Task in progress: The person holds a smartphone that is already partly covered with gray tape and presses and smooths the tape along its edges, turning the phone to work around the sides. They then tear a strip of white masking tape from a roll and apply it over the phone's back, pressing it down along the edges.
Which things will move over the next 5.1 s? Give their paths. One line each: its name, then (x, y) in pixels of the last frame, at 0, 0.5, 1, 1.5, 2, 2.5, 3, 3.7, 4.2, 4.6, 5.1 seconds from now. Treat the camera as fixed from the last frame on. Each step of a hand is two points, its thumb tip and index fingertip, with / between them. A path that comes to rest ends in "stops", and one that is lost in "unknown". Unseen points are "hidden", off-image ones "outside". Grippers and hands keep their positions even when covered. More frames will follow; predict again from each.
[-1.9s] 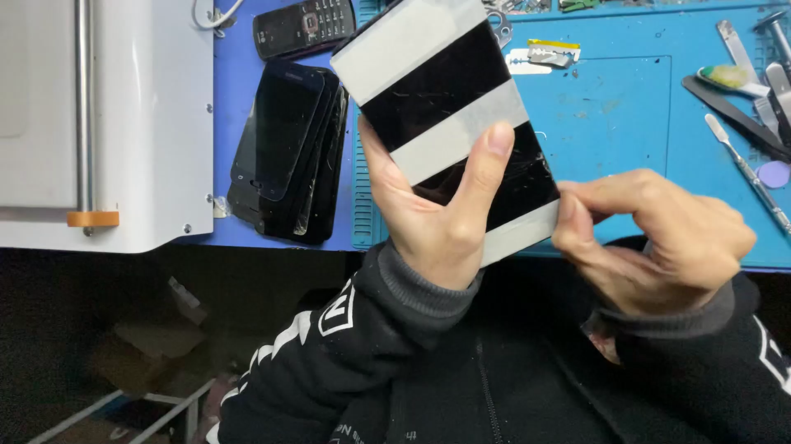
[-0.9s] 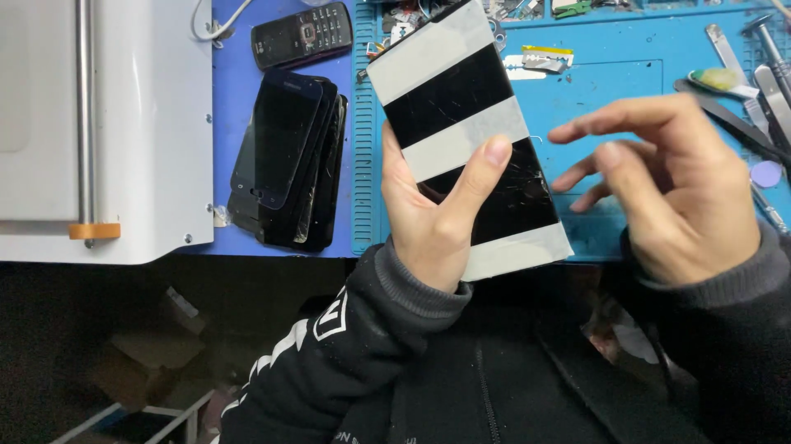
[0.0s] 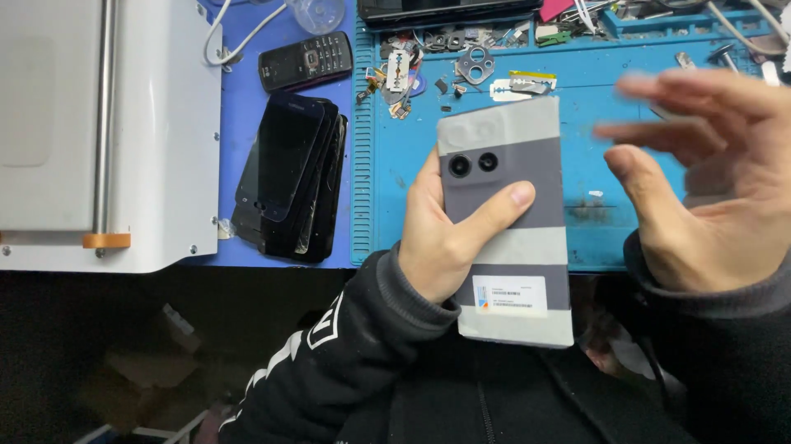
gray smartphone wrapped with tape strips: (508, 224) (489, 219) (517, 251) (506, 245) (501, 247) (501, 246) (502, 244) (479, 218) (474, 216) (488, 230) (481, 224)
left hand: (522, 193)/(509, 147) (495, 159)/(469, 149) (532, 192)/(500, 182) (524, 186)/(492, 174) (513, 183)/(485, 176) (513, 181)/(484, 165) (516, 178)/(484, 172) (476, 149)/(451, 144) (465, 145)/(442, 143) (500, 166)/(466, 159) (486, 157)/(455, 150)
right hand: (616, 147)/(645, 81) (545, 224)/(542, 206) (569, 158)/(561, 216) (564, 160)/(543, 192) (568, 164)/(554, 203) (558, 172)/(558, 209) (558, 168)/(562, 204) (532, 197)/(528, 187) (528, 205)/(519, 193) (537, 187)/(549, 212) (528, 208)/(530, 197)

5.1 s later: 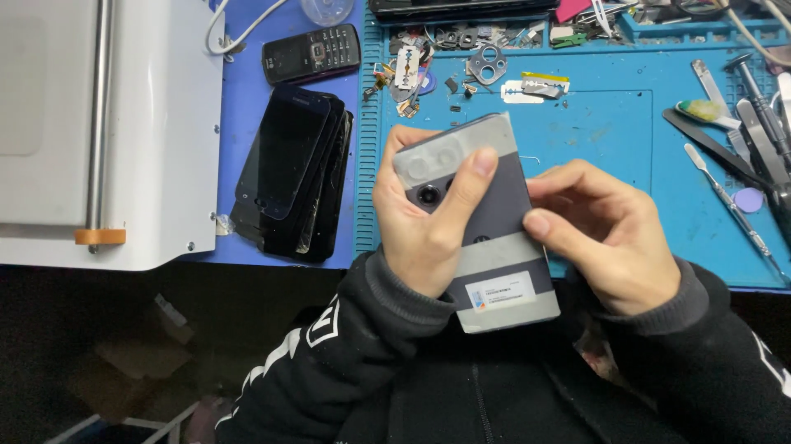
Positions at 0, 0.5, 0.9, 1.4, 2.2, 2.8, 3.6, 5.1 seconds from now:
gray smartphone wrapped with tape strips: (480, 226) (477, 221) (475, 222) (469, 219) (492, 238) (474, 224) stops
left hand: (486, 158)/(454, 150) (482, 152)/(451, 144) (479, 153)/(450, 152) (467, 150)/(439, 154) (506, 175)/(471, 167) (480, 158)/(448, 148) (479, 154)/(446, 144) (487, 158)/(451, 159)
right hand: (528, 209)/(529, 198) (533, 205)/(521, 193) (532, 225)/(519, 196) (518, 208)/(512, 190) (535, 181)/(554, 213) (531, 229)/(518, 198) (529, 208)/(529, 205) (539, 209)/(546, 197)

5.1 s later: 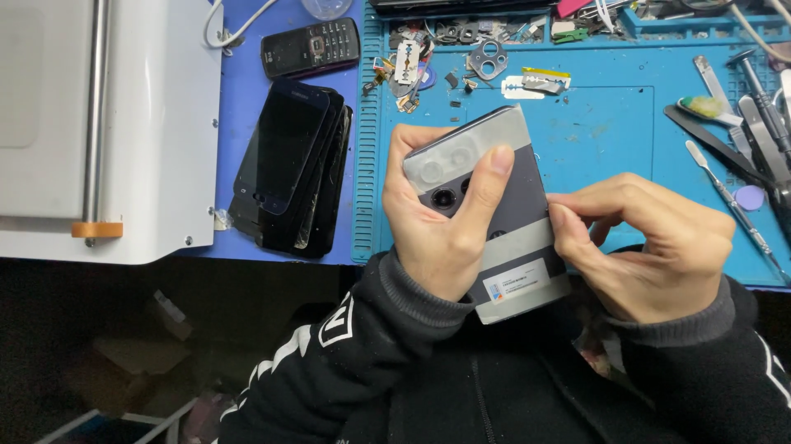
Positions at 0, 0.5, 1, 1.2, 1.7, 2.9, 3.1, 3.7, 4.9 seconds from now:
gray smartphone wrapped with tape strips: (491, 218) (495, 222) (499, 225) (497, 226) (507, 238) (510, 237) (529, 241) (514, 236) (518, 238)
left hand: (504, 155)/(464, 154) (505, 153)/(465, 157) (509, 161)/(470, 162) (507, 162)/(470, 159) (523, 174)/(483, 167) (525, 174)/(489, 171) (549, 187)/(503, 174) (511, 161)/(490, 156) (535, 176)/(496, 166)
right hand: (553, 208)/(561, 196) (555, 187)/(566, 180) (561, 191)/(569, 183) (554, 207)/(566, 198) (560, 189)/(574, 181) (562, 177)/(574, 172) (608, 158)/(614, 156) (655, 131)/(642, 97) (573, 164)/(590, 164)

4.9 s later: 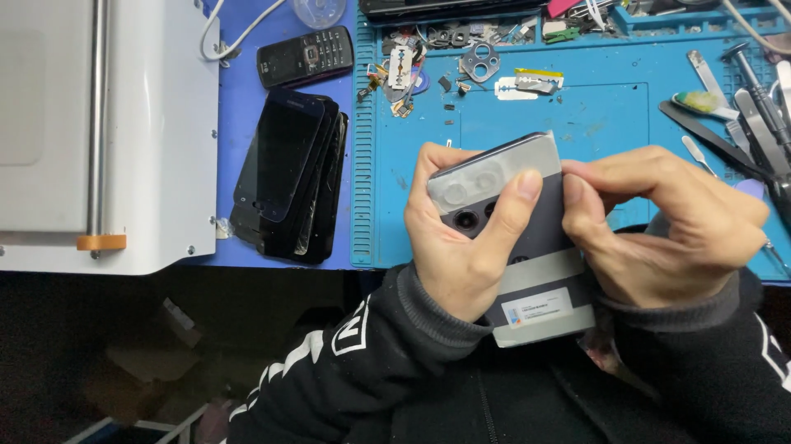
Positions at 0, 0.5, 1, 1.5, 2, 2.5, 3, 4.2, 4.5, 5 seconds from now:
gray smartphone wrapped with tape strips: (517, 243) (514, 242) (524, 249) (521, 246) (517, 243) (497, 229) (513, 240) (469, 143) stops
left hand: (532, 182)/(493, 172) (527, 177)/(491, 176) (540, 185)/(506, 174) (537, 184)/(502, 180) (532, 178)/(497, 175) (502, 162)/(470, 164) (521, 174)/(492, 165) (492, 137)/(478, 111) (503, 149)/(485, 125) (512, 162)/(494, 140)
right hand: (569, 169)/(586, 169) (561, 163)/(575, 157) (570, 156)/(589, 150) (566, 168)/(584, 159) (565, 163)/(580, 155) (603, 176)/(606, 168) (589, 171)/(578, 121) (583, 212)/(576, 201) (563, 216)/(572, 209) (560, 206)/(575, 200)

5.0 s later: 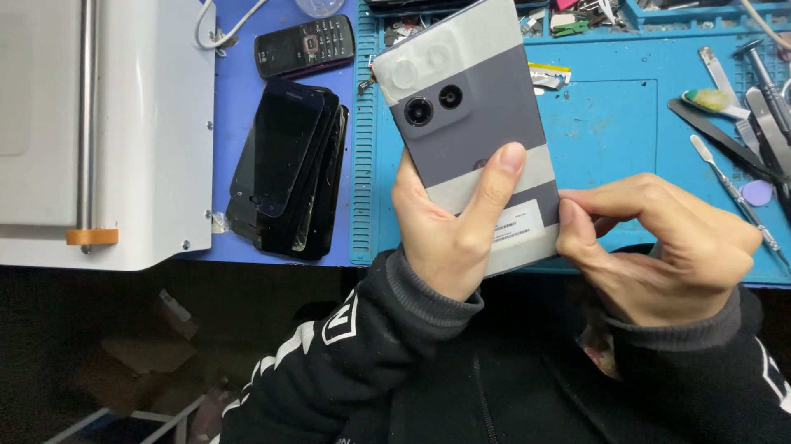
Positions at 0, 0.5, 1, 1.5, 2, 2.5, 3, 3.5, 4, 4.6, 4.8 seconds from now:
gray smartphone wrapped with tape strips: (470, 141) (467, 141) (467, 143) (471, 141) (484, 149) (492, 152) (483, 149) (453, 118) (473, 121) (549, 317) (540, 309)
left hand: (512, 154)/(493, 131) (511, 154)/(498, 135) (511, 156)/(496, 134) (510, 151)/(497, 129) (523, 162)/(507, 137) (529, 163)/(513, 143) (522, 160)/(511, 140) (460, 108)/(456, 94) (470, 134)/(467, 113) (591, 283)/(595, 276) (572, 247)/(598, 252)
right hand: (560, 199)/(576, 193) (559, 205)/(577, 197) (561, 200)/(576, 194) (570, 206)/(589, 200) (568, 179)/(588, 181) (577, 180)/(596, 182) (572, 166)/(591, 176) (591, 191)/(587, 181) (604, 171)/(576, 173) (557, 221)/(545, 224) (585, 180)/(566, 179)

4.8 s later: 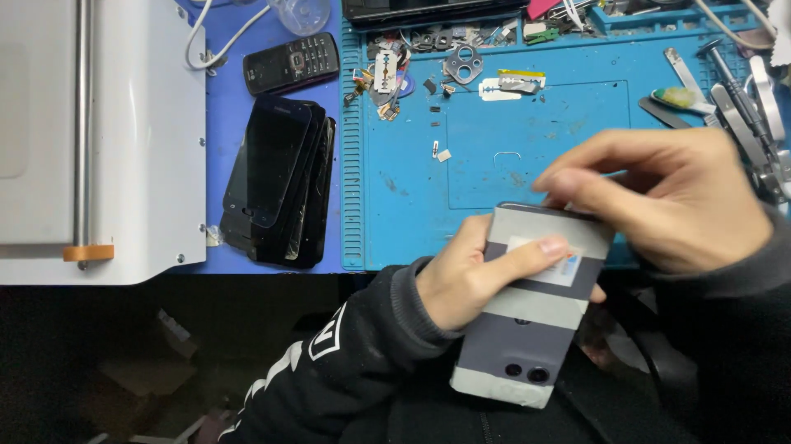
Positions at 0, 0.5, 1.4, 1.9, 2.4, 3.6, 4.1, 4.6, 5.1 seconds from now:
gray smartphone wrapped with tape strips: (529, 307) (512, 318) (513, 344) (525, 349) (523, 349) (528, 349) (527, 349) (528, 348) (539, 357)
left hand: (554, 245)/(582, 249) (540, 256)/(578, 264) (533, 274)/(567, 303) (553, 285)/(581, 299) (548, 283)/(579, 299) (560, 286)/(587, 303) (565, 290)/(590, 309) (563, 289)/(589, 313) (570, 326)/(592, 346)
right hand: (565, 180)/(548, 180) (585, 234)/(579, 243) (589, 262)/(576, 257) (527, 243)/(577, 246) (518, 242)/(564, 243) (625, 264)/(598, 255) (617, 268)/(594, 254) (584, 268)/(563, 246) (584, 275)/(556, 250)

